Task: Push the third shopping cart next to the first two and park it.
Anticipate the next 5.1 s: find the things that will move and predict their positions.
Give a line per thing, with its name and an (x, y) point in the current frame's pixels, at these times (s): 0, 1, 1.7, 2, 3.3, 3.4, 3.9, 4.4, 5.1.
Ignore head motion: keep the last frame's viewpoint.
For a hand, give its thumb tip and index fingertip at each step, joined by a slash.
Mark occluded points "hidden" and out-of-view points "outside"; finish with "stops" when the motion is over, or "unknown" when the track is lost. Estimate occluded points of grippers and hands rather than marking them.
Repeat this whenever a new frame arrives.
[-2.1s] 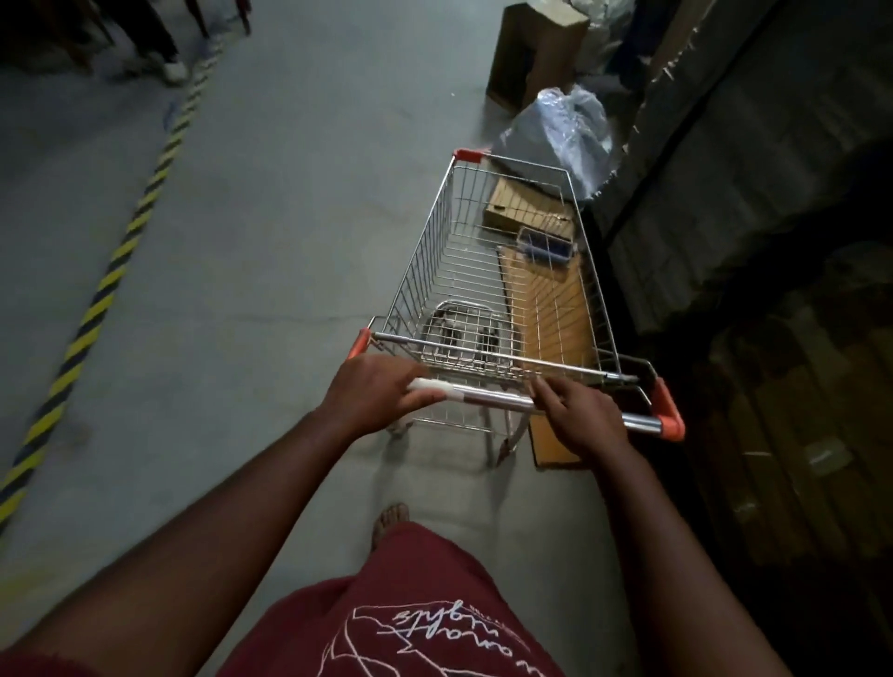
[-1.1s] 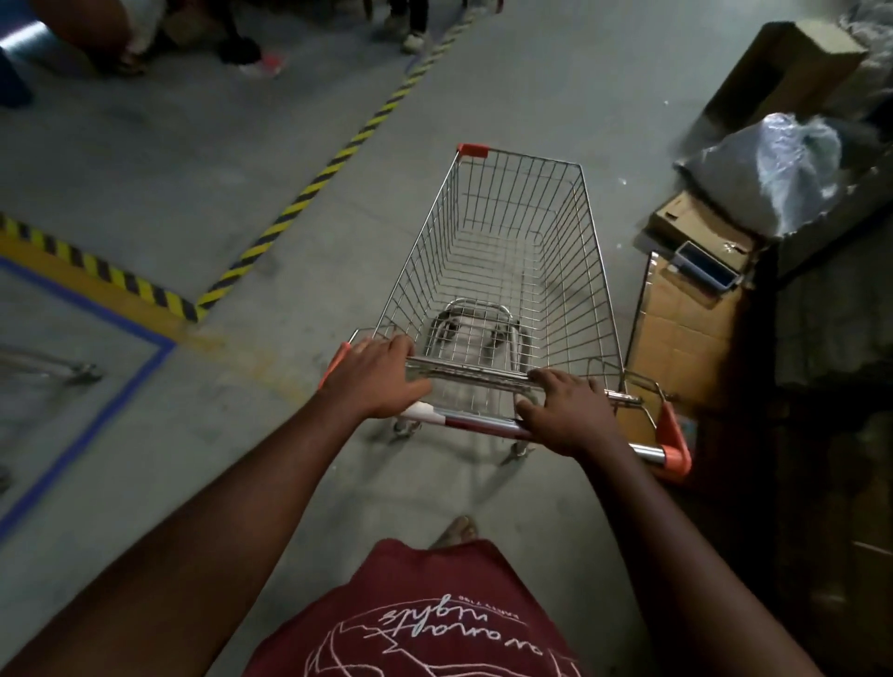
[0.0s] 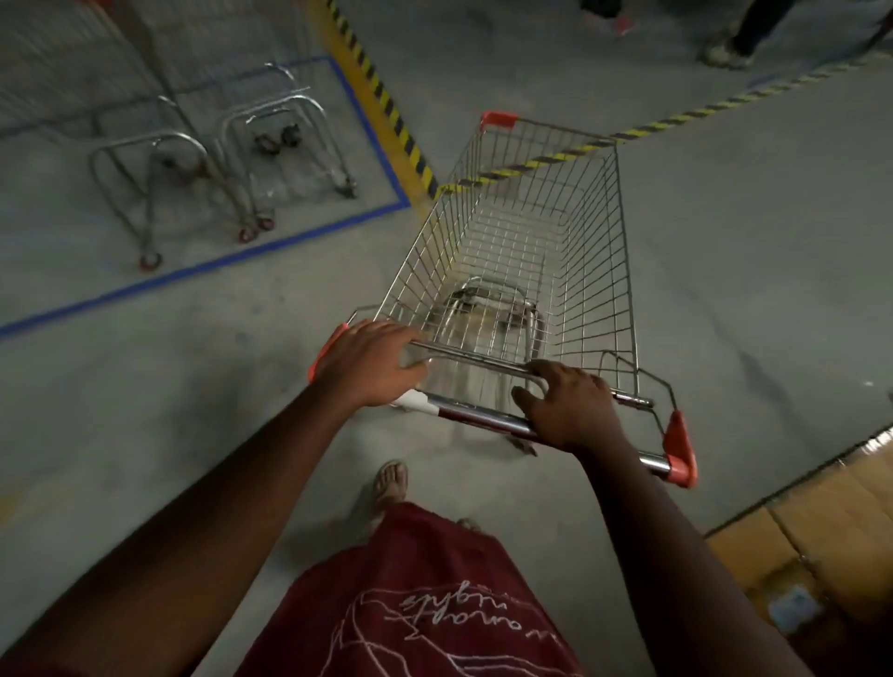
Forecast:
metal shopping cart with one red front corner: (505, 272) (252, 311) outside outside outside outside outside outside outside
left hand: (427, 364)/(421, 338) (215, 457)/(206, 428) outside outside outside outside outside outside outside
right hand: (515, 388)/(527, 367) (320, 429)/(333, 393) (88, 489)/(117, 449) outside/(19, 467) outside outside outside outside outside

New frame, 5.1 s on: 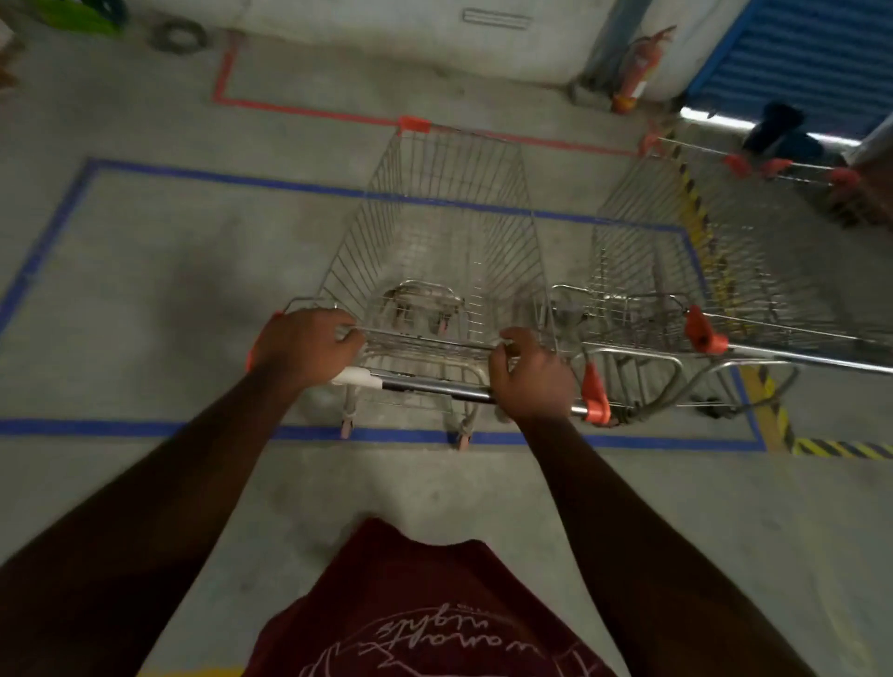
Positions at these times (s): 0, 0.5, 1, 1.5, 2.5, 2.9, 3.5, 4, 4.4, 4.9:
metal shopping cart with one red front corner: (435, 262) (442, 230) (457, 224) (467, 228) (488, 230) (500, 236) (506, 236) (519, 235) stops
left hand: (361, 333)/(353, 326) (398, 276)/(390, 276) (544, 293)/(541, 280) (549, 305)/(521, 330) (664, 346)/(655, 322) (694, 341)/(690, 321) (701, 348)/(687, 329) (712, 354)/(686, 335) stops
right hand: (501, 344)/(507, 335) (527, 281)/(530, 278) (573, 289)/(576, 290) (576, 299)/(587, 320) (701, 330)/(703, 315) (703, 356)/(699, 320) (705, 356)/(694, 330) (712, 361)/(701, 334) (705, 363)/(700, 336) (697, 360)/(694, 329)

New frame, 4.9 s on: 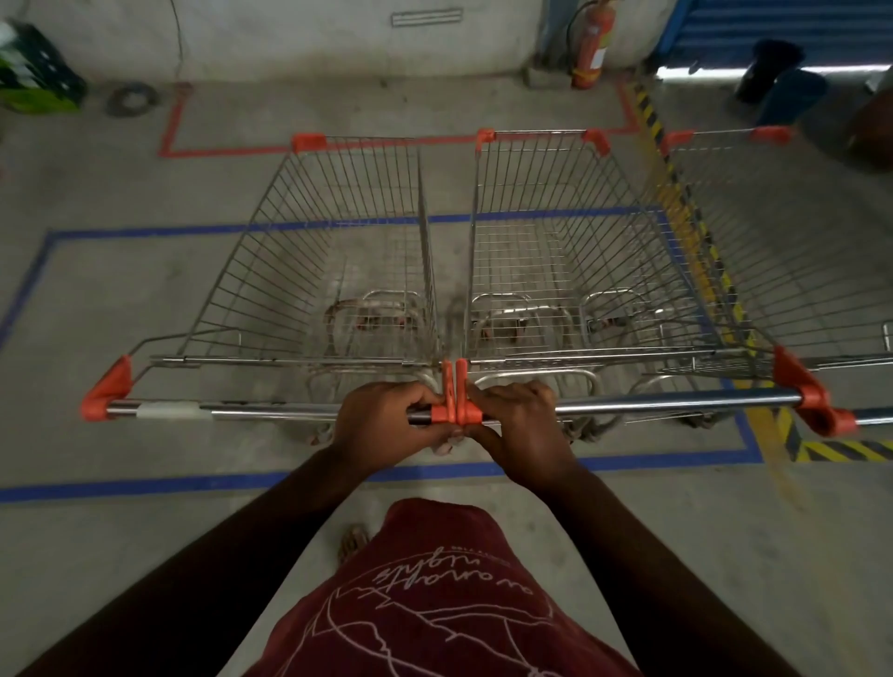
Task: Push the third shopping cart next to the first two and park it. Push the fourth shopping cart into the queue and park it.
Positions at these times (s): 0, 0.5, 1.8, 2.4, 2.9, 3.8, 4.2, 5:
left hand: (458, 426)/(437, 403) (461, 429)/(442, 401) (460, 429)/(453, 389) (603, 397)/(610, 379) (770, 417)/(756, 384) (768, 438)/(764, 398) (529, 575)/(527, 543) outside
right hand: (465, 429)/(466, 388) (465, 428)/(467, 385) (487, 424)/(485, 394) (668, 408)/(658, 392) (840, 425)/(828, 407) (811, 449)/(807, 406) (587, 557)/(562, 522) outside

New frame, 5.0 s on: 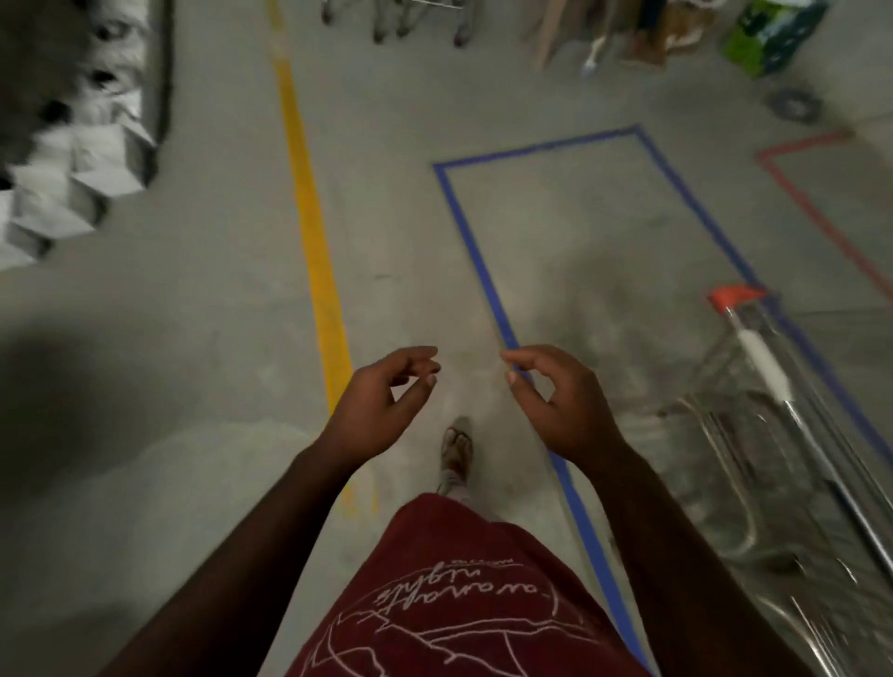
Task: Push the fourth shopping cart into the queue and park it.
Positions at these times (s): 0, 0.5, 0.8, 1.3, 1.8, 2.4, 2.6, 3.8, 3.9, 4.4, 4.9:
metal shopping cart with two red front corners: (356, 11) (356, 11) (356, 11) (356, 11) (356, 11) (356, 11) (356, 11) (356, 11) (356, 11) outside outside
left hand: (429, 376)/(434, 352) (376, 154)/(377, 142) (332, 70)/(335, 65) outside outside outside outside outside outside outside outside
right hand: (514, 371)/(507, 354) (426, 148)/(418, 137) (375, 67)/(370, 58) outside outside outside outside outside outside outside outside

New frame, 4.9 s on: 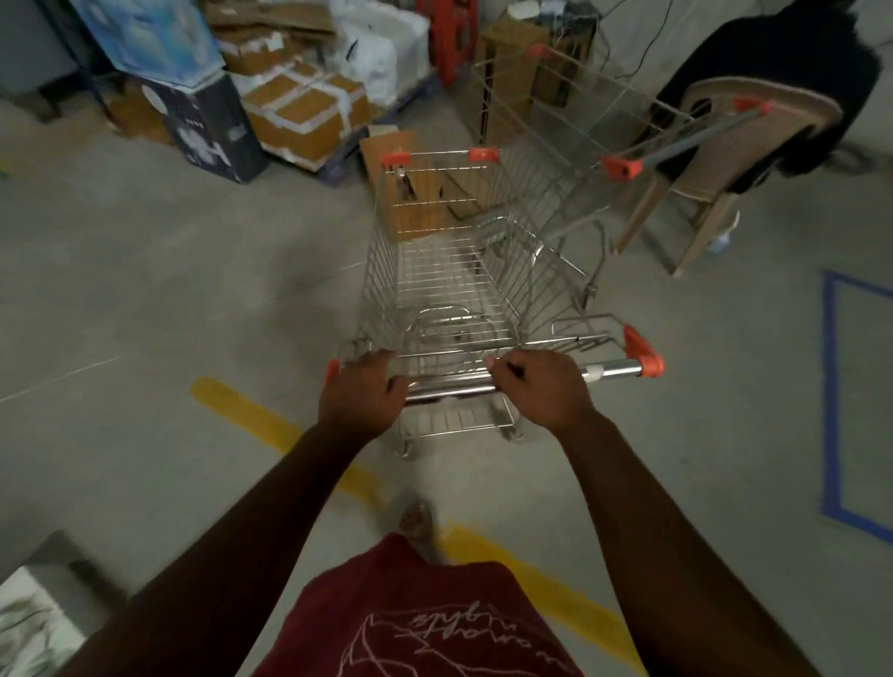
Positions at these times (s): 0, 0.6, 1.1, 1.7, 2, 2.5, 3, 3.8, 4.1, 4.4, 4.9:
metal shopping cart with two red front corners: (449, 276) (473, 355) (547, 419) (678, 473) (739, 492) (846, 512) outside outside outside outside outside
left hand: (402, 374)/(392, 360) (358, 518)/(365, 493) (386, 649)/(409, 566) outside/(618, 652) outside outside outside outside outside outside outside
right hand: (488, 359)/(497, 375) (465, 531)/(494, 502) outside/(525, 655) outside outside outside outside outside outside outside outside

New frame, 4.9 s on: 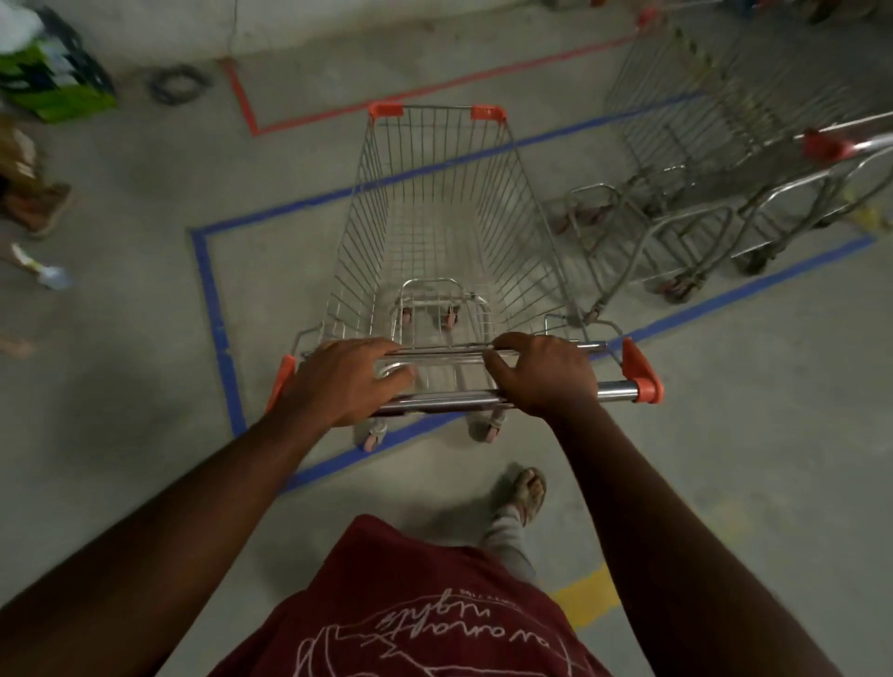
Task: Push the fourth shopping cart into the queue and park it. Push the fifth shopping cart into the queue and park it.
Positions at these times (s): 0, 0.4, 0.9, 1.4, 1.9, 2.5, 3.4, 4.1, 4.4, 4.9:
metal shopping cart with two red front corners: (435, 254) (544, 146) (569, 68) (610, 53) (684, 67) (739, 60) (748, 70) (758, 69) (769, 70) (770, 109)
left hand: (417, 362)/(396, 339) (498, 254)/(471, 250) (534, 172)/(505, 174) (588, 164)/(552, 171) (638, 177)/(598, 183) (665, 182)/(629, 179) (675, 182)/(638, 185) (709, 171)/(662, 177) (702, 173)/(667, 172) (638, 281)/(596, 273)
right hand: (486, 348)/(495, 343) (561, 242)/(558, 244) (594, 159)/(588, 162) (641, 153)/(628, 146) (698, 165)/(677, 154) (746, 153)/(715, 161) (753, 144)/(735, 153) (759, 143)/(737, 154) (768, 138)/(750, 139) (692, 206)/(673, 201)

